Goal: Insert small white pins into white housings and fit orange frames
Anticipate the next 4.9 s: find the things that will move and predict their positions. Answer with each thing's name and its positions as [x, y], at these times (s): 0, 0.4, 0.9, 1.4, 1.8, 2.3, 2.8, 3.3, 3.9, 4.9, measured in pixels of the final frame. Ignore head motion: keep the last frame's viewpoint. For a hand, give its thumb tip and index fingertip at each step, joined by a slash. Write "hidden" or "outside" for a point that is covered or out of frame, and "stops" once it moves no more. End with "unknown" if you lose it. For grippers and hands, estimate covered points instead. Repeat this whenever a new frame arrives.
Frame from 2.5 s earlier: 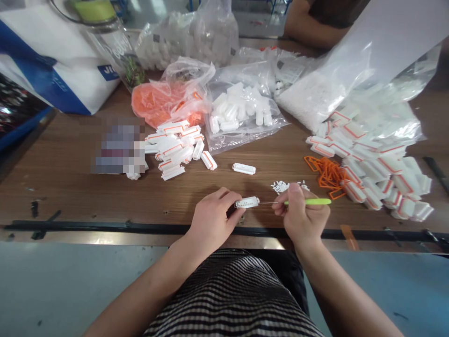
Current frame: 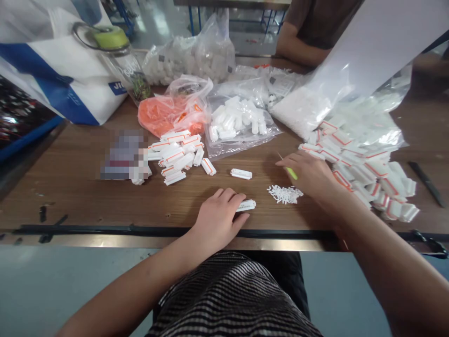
white plastic housing: [245, 205] [248, 203] [247, 190] stops
green-handled awl: [290, 171] [280, 166] stops
orange plastic frame: hidden hidden [321, 183] [324, 179] [324, 172] [321, 173] [255, 184] [255, 193] stops
left hand: [246, 213]/[246, 200] [249, 206]/[250, 202] [253, 193]/[251, 193] [253, 192]/[251, 190] [254, 194]/[253, 191] [254, 196]/[254, 189] [254, 196]/[254, 185] [255, 199]/[252, 187] [256, 201]/[253, 192] [254, 202]/[256, 192]
right hand: [289, 168]/[278, 167] [312, 156]/[301, 150] [324, 184]/[322, 188] [326, 178]/[327, 180] [326, 172]/[326, 170] [320, 172]/[322, 174] [258, 196]/[253, 197] [258, 191]/[252, 188] [259, 191]/[254, 192] [256, 195]/[252, 189]

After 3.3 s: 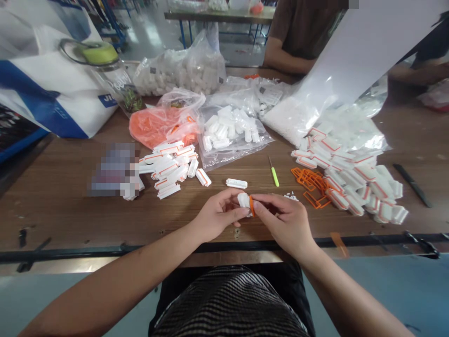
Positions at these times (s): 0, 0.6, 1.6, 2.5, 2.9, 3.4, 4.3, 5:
orange plastic frame: [251, 205] [253, 204] [250, 204] [250, 204] [246, 200] [244, 199] [245, 201] [247, 207]
left hand: [252, 211]/[248, 198] [253, 213]/[250, 204] [251, 214]/[252, 203] [251, 212]/[252, 201] [247, 204]/[248, 192] [246, 201]/[247, 194] [243, 201]/[251, 188] [245, 207]/[253, 194]
right hand: [254, 202]/[248, 200] [255, 202]/[251, 203] [253, 207]/[248, 201] [250, 205]/[250, 202] [251, 205]/[250, 202] [253, 210]/[251, 213] [252, 207]/[250, 211] [252, 203]/[248, 206]

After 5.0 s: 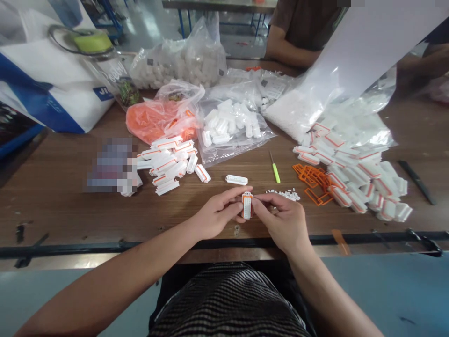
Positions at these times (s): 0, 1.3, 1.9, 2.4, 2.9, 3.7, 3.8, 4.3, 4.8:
white plastic housing: [247, 205] [243, 198] [243, 197] [243, 199] [202, 187] [188, 189] [186, 190] [177, 191] [177, 191]
orange plastic frame: [247, 204] [243, 198] [244, 197] [242, 199] [200, 188] hidden hidden hidden hidden
clear bag of white housings: [233, 124] [233, 124] [233, 124] [233, 124] [233, 124] [234, 116] [232, 116] [233, 119] [239, 105]
left hand: [245, 204]/[253, 191] [242, 197]/[246, 188] [247, 209]/[245, 188] [248, 217]/[246, 188] [197, 199]/[206, 175] [246, 132]/[252, 128] [255, 119]/[255, 119] [219, 86]/[217, 87] [240, 45]/[237, 50]
right hand: [253, 200]/[248, 203] [246, 209]/[245, 201] [248, 206]/[245, 196] [248, 207]/[243, 203] [244, 206]/[241, 212] [241, 207]/[237, 216] [241, 209]/[237, 218] stops

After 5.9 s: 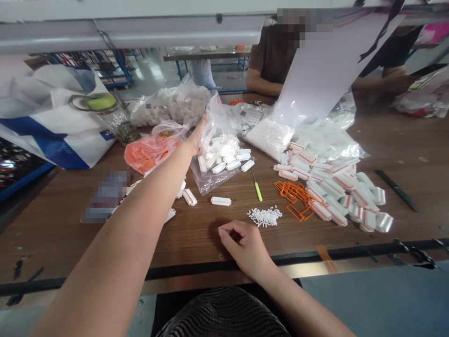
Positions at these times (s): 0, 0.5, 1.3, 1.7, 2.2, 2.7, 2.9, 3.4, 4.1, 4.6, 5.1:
green-handled awl: [257, 189] [257, 189] [257, 189] [260, 200] [258, 253] [263, 241] [263, 241] [256, 242] [246, 243] [255, 243] [264, 242]
white plastic housing: [248, 166] [248, 166] [253, 170] [253, 171] [242, 194] [242, 207] [238, 229] [234, 240] [239, 189] [243, 186] [242, 203]
left hand: [208, 113]/[216, 124] [206, 101]/[208, 108] [218, 185]/[219, 176] [218, 239]/[223, 228] [249, 248]/[253, 239] [228, 230]/[231, 223] [228, 237]/[226, 212] [229, 241]/[226, 237] [211, 235]/[214, 235] [246, 189]/[237, 193] [241, 211]/[245, 205]
right hand: [222, 231]/[218, 238] [226, 226]/[221, 233] [263, 170]/[253, 166] [256, 175]/[253, 174] [244, 197]/[240, 192] [246, 206]/[238, 198] [242, 225]/[232, 217] [235, 231]/[227, 229] [255, 240]/[247, 238] [261, 239]/[262, 247] [265, 239]/[264, 245]

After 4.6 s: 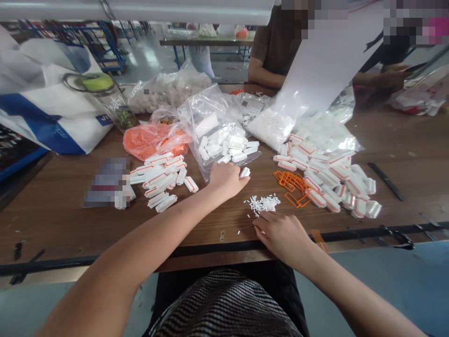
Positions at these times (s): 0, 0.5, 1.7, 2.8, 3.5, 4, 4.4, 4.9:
green-handled awl: [255, 226] [263, 225] [282, 190] [285, 202] stops
white plastic housing: [244, 173] [244, 187] [226, 225] [225, 221] [227, 222] [225, 221] [226, 222] [219, 225]
small white pin: hidden hidden hidden hidden hidden [280, 218] [265, 218] [224, 221]
left hand: [246, 177]/[238, 181] [243, 195]/[246, 190] [221, 230]/[222, 228] [220, 227]/[223, 223] [222, 227]/[225, 222] [221, 226]/[225, 221] [222, 228]/[223, 221] [221, 229]/[220, 227]
right hand: [260, 224]/[261, 231] [264, 223]/[263, 229] [283, 192]/[282, 195] [285, 215]/[285, 222] [282, 219]/[282, 222] [282, 218]/[280, 220] [267, 218]/[268, 222] [226, 221]/[228, 227]

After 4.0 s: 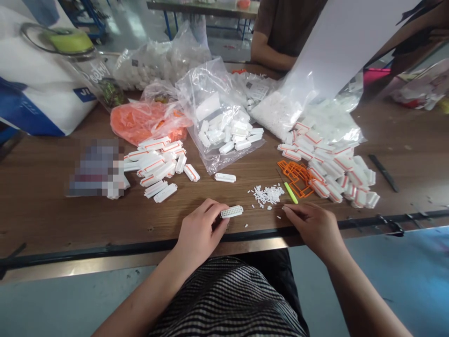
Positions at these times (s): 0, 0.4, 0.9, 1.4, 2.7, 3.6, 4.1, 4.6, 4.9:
small white pin: [283, 208] [270, 209] [228, 212] [226, 212] hidden hidden hidden hidden hidden
small white pin: [246, 226] [246, 226] hidden hidden [248, 227] [232, 219] [224, 214] hidden hidden
right hand: [286, 208]/[283, 210] [273, 208]/[273, 212] [230, 212]/[232, 217] [228, 212]/[229, 217] [251, 224]/[251, 230] [236, 219]/[236, 226] [227, 212]/[229, 222] [227, 218]/[225, 222] [263, 187]/[262, 192]

